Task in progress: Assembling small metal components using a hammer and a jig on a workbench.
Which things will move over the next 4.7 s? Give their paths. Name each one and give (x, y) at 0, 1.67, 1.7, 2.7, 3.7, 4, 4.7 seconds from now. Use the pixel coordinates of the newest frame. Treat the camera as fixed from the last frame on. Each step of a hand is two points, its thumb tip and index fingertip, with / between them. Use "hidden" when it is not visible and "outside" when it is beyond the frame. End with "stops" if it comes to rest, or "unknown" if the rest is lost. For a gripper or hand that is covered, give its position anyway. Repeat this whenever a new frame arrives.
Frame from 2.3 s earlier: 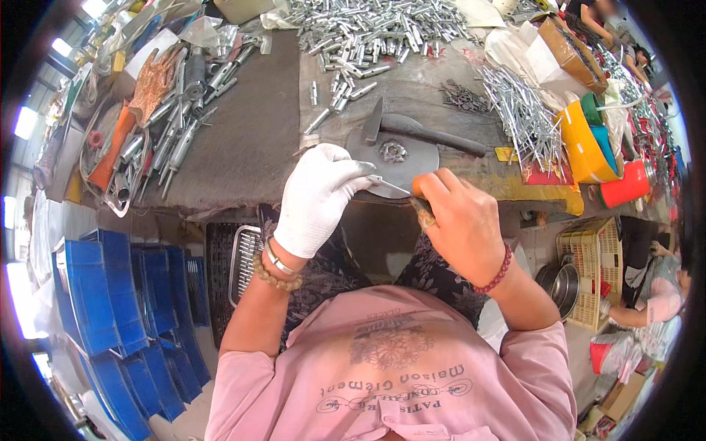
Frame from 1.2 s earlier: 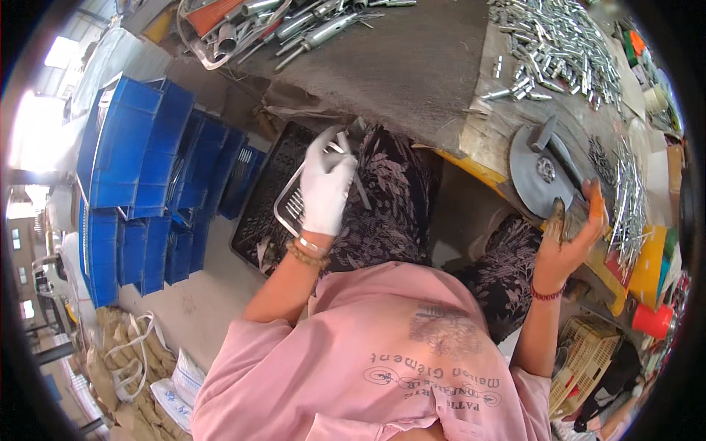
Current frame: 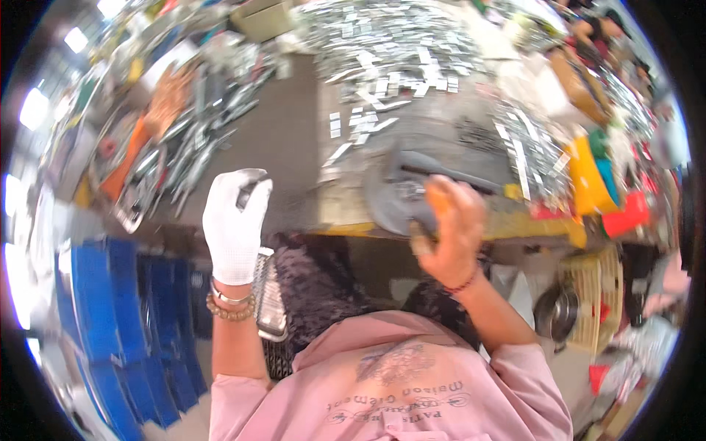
silver metal cylinder: (338, 153) (384, 208) stops
thin metal rod: hidden (403, 209) (403, 209) (418, 213) (396, 211) (394, 211) (420, 210)
left hand: (259, 183)/(255, 175) (371, 215)/(373, 203) stops
right hand: (416, 223)/(427, 185) (431, 220)/(424, 212) (431, 220)/(424, 213) (476, 149)/(468, 141) (415, 207)/(402, 196) (410, 207)/(399, 195) (462, 208)/(452, 171)

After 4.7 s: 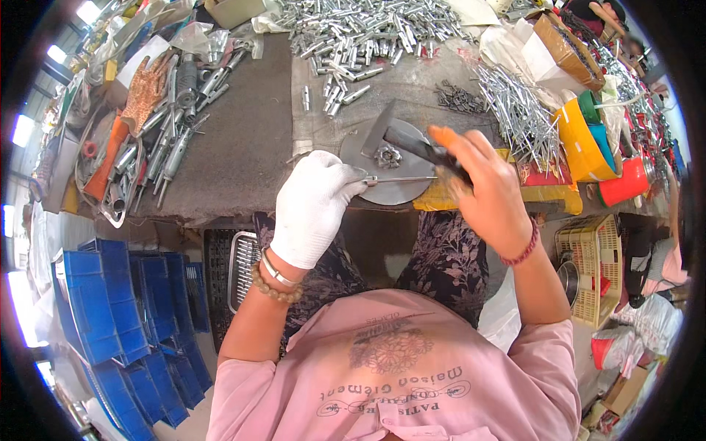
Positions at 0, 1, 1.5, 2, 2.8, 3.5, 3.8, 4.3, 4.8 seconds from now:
silver metal cylinder: (368, 180) (367, 181) (366, 182) (335, 193) (250, 262) hidden hidden hidden hidden
thin metal rod: (405, 179) (401, 180) (386, 213) (357, 231) (269, 270) hidden hidden hidden hidden
silver metal cylinder: (307, 98) (307, 98) (307, 98) (307, 98) (307, 98) (307, 98) (297, 92) (344, 155) (365, 176)
left hand: (355, 187)/(356, 178) (354, 190)/(357, 176) (349, 203)/(346, 177) (340, 215)/(317, 180) (253, 267)/(242, 268) (257, 140)/(247, 119) (300, 101)/(290, 83) (326, 168)/(334, 135) (358, 191)/(357, 174)
right hand: (449, 175)/(436, 135) (453, 176)/(427, 145) (401, 245)/(394, 226) (378, 260)/(365, 237) (424, 187)/(411, 163) (413, 210)/(392, 187) (396, 219)/(383, 194) (511, 139)/(501, 123) (486, 147)/(474, 138)

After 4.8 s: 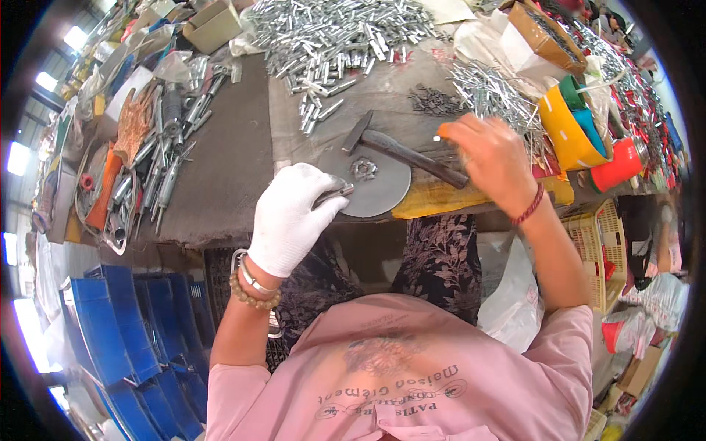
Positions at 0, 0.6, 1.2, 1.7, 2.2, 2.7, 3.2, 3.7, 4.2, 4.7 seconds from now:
thin metal rod: (439, 139) (368, 183) (385, 175) (367, 194) (364, 197) (381, 192) (383, 192) (387, 188) (372, 191) hidden
left hand: (339, 205)/(336, 190) (336, 204)/(336, 191) (335, 204)/(334, 194) (339, 208)/(337, 197) (337, 210)/(335, 198) (338, 210)/(337, 199) (338, 209)/(338, 199) (341, 205)/(335, 198) (332, 206)/(329, 195) (328, 209)/(324, 203)
right hand: (465, 148)/(451, 140) (397, 185)/(384, 174) (388, 196)/(384, 176) (392, 195)/(386, 192) (388, 197)/(379, 194) (443, 119)/(435, 107) (423, 118)/(419, 108) (428, 111)/(419, 107) (411, 122)/(417, 111) (346, 194)/(329, 181)

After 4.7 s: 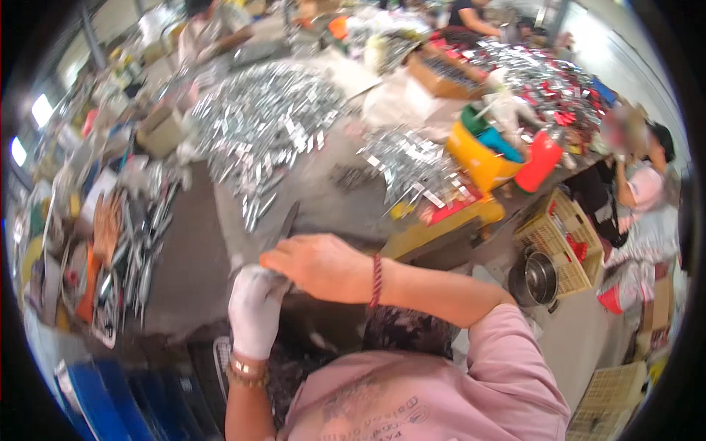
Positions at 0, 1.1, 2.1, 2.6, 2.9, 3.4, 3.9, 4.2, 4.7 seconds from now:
dark-handled hammer: (289, 224) (301, 222) (323, 240) (320, 230) stops
silver metal cylinder: hidden (298, 270) (296, 270) (291, 274) (294, 279) (222, 329) (235, 363) hidden hidden
thin metal rod: hidden (315, 264) (321, 259) (318, 290) (318, 302) (255, 343) (254, 365) hidden hidden
left hand: (283, 285)/(278, 280) (291, 281)/(286, 272) (292, 282)/(287, 273) (287, 283)/(282, 267) (294, 295)/(276, 271) (233, 337)/(214, 326) (242, 367)/(232, 368) (233, 368)/(228, 370) (236, 244)/(227, 229)
right hand: (293, 270)/(276, 262) (323, 253)/(289, 233) (356, 260)/(326, 241) (341, 301)/(334, 286) (336, 325)/(327, 309) (346, 265)/(330, 244) (346, 262)/(333, 238) (348, 265)/(335, 240) (337, 285)/(323, 261)

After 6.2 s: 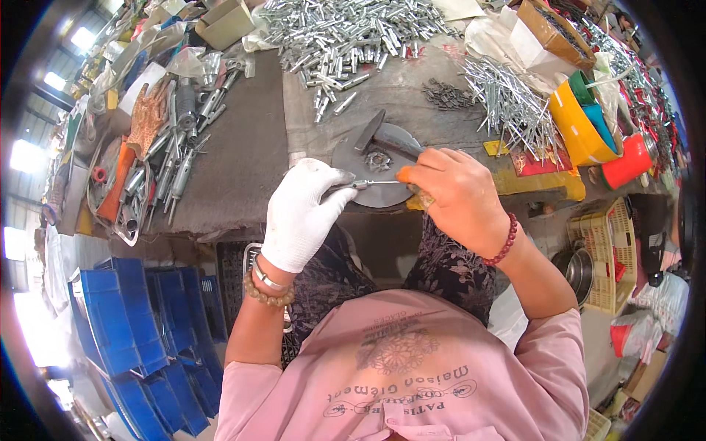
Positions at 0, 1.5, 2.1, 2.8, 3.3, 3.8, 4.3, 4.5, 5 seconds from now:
dark-handled hammer: (397, 144) (397, 144) (397, 144) (397, 144) (397, 144) (397, 144) (408, 139) (399, 158) (395, 173)
right hand: (421, 188)/(410, 181) (462, 118)/(455, 108) (416, 139)/(403, 121) (379, 178)/(351, 142) (359, 189)/(343, 166) (372, 198)/(346, 159) (432, 166)/(419, 127) (445, 186)/(407, 153) (435, 202)/(404, 176)

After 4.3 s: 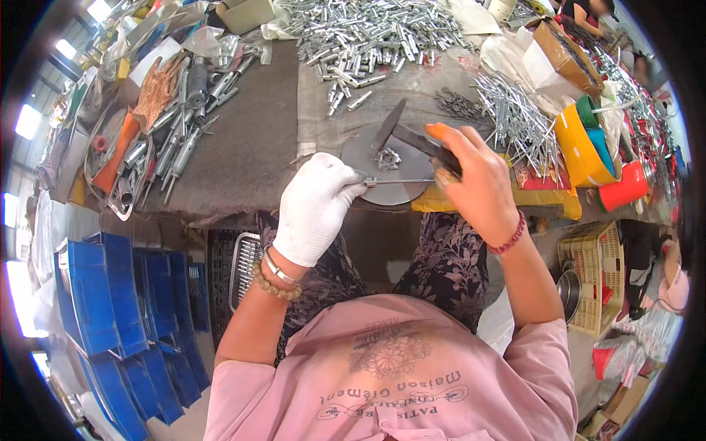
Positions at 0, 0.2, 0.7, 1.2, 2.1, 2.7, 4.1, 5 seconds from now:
dark-handled hammer: (419, 142) (410, 157) (407, 173) (417, 158) (417, 153) (408, 147) (414, 164) (425, 172)
thin metal rod: (405, 181) (405, 181) (396, 185) (402, 182) (383, 185) (389, 182) (403, 185) (384, 216)
left hand: (357, 191)/(358, 180) (357, 192)/(357, 179) (358, 193)/(358, 182) (352, 192)/(365, 172) (347, 192)/(360, 175) (346, 191)/(362, 174) (356, 190)/(354, 181) (346, 207)/(340, 183)
right hand: (439, 171)/(431, 132) (452, 191)/(421, 153) (441, 205)/(414, 176) (441, 180)/(421, 149) (410, 196)/(410, 185) (422, 174)/(418, 159) (452, 201)/(424, 166) (397, 246)/(397, 226)

